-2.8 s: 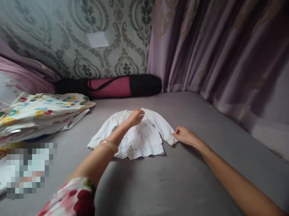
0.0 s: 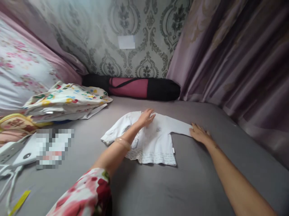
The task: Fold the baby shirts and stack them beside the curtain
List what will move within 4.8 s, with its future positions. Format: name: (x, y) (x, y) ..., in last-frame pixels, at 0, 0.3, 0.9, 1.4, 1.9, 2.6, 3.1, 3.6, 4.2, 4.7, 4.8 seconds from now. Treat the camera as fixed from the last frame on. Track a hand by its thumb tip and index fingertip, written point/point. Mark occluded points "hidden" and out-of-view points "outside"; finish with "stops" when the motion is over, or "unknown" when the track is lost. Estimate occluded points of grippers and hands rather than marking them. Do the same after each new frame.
left hand: (153, 116)/(153, 112) (114, 124)/(113, 126) (112, 131)/(107, 132) (100, 114)/(101, 114) (100, 116)/(96, 117) (128, 119)/(128, 115) (113, 121)/(112, 116) (106, 120)/(105, 115) (110, 140)/(106, 144) (121, 149)/(116, 153) (119, 148)/(115, 150)
right hand: (190, 127)/(191, 124) (157, 119)/(153, 115) (131, 117)/(134, 113) (129, 117)/(132, 112) (128, 118)/(130, 112) (128, 119)/(130, 112) (129, 118)/(130, 112) (127, 118)/(130, 111) (177, 147)/(176, 152) (168, 157)/(176, 164) (168, 156)/(177, 163)

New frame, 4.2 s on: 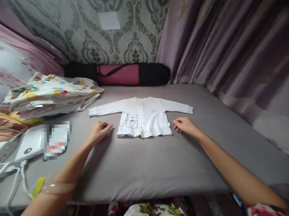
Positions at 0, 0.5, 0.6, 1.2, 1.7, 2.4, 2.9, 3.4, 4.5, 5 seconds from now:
left hand: (112, 124)/(109, 129) (125, 130)/(121, 134) (123, 129)/(120, 132) (123, 126)/(119, 127) (173, 135)/(170, 134) (177, 137)/(173, 128) (185, 154)/(181, 137) (139, 136)/(145, 132) (118, 129)/(117, 130) (119, 130)/(117, 134)
right hand: (173, 121)/(173, 125) (166, 130)/(174, 134) (167, 129)/(174, 133) (169, 122)/(175, 127) (171, 109)/(167, 110) (167, 107)/(165, 109) (151, 112)/(151, 106) (150, 135)/(149, 134) (139, 125)/(138, 129) (119, 110)/(119, 110)

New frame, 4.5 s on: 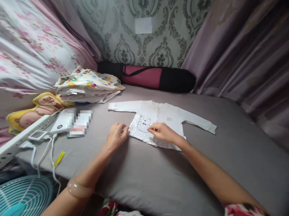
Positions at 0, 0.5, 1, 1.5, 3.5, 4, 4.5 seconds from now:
left hand: (128, 128)/(127, 130) (129, 130)/(127, 133) (128, 128)/(127, 128) (126, 133)/(132, 131) (163, 119)/(164, 117) (178, 116)/(178, 110) (182, 122)/(180, 110)
right hand: (149, 131)/(147, 134) (134, 110)/(133, 110) (140, 108)/(138, 106) (136, 118)/(140, 111) (212, 118)/(212, 116) (212, 118)/(214, 120) (207, 99)/(208, 101)

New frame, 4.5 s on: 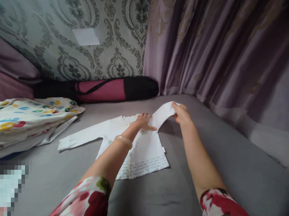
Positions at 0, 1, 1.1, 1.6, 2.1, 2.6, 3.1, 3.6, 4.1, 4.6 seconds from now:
left hand: (157, 130)/(152, 116) (131, 116)/(130, 118) (131, 119)/(130, 117) (127, 120)/(126, 116) (123, 122)/(125, 118) (131, 128)/(130, 122) (128, 127)/(128, 121) (120, 126)/(121, 118) (120, 121)/(122, 118) (131, 128)/(130, 122)
right hand: (170, 102)/(171, 104) (140, 112)/(138, 113) (149, 110)/(146, 110) (142, 121)/(147, 115) (142, 121)/(146, 114) (135, 123)/(137, 116) (133, 122)/(136, 115) (127, 124)/(129, 117) (121, 128)/(121, 120) (135, 124)/(137, 116)

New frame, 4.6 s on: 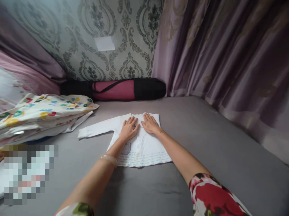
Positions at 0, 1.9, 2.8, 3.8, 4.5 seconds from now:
right hand: (142, 121)/(145, 115) (116, 128)/(119, 117) (138, 116)/(134, 118) (145, 119)/(144, 113) (132, 122)/(131, 116)

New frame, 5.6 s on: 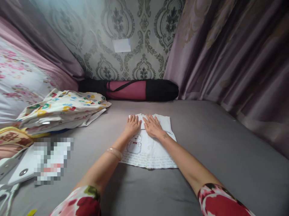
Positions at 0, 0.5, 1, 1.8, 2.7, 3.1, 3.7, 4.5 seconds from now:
white baby shirt with bear pocket: (149, 140) (150, 140) (149, 139) (149, 141) (149, 141) (149, 141) (148, 133) (151, 125)
left hand: (141, 121)/(138, 116) (141, 126)/(138, 120) (143, 145)/(142, 135) (128, 166)/(133, 153) (117, 163)/(125, 160) (117, 160)/(127, 155) (124, 132)/(125, 131) (133, 116)/(132, 115)
right hand: (146, 124)/(144, 117) (150, 125)/(150, 118) (155, 145)/(153, 135) (165, 169)/(158, 159) (187, 169)/(174, 164) (181, 164)/(173, 162) (176, 135)/(174, 133) (168, 119)/(167, 117)

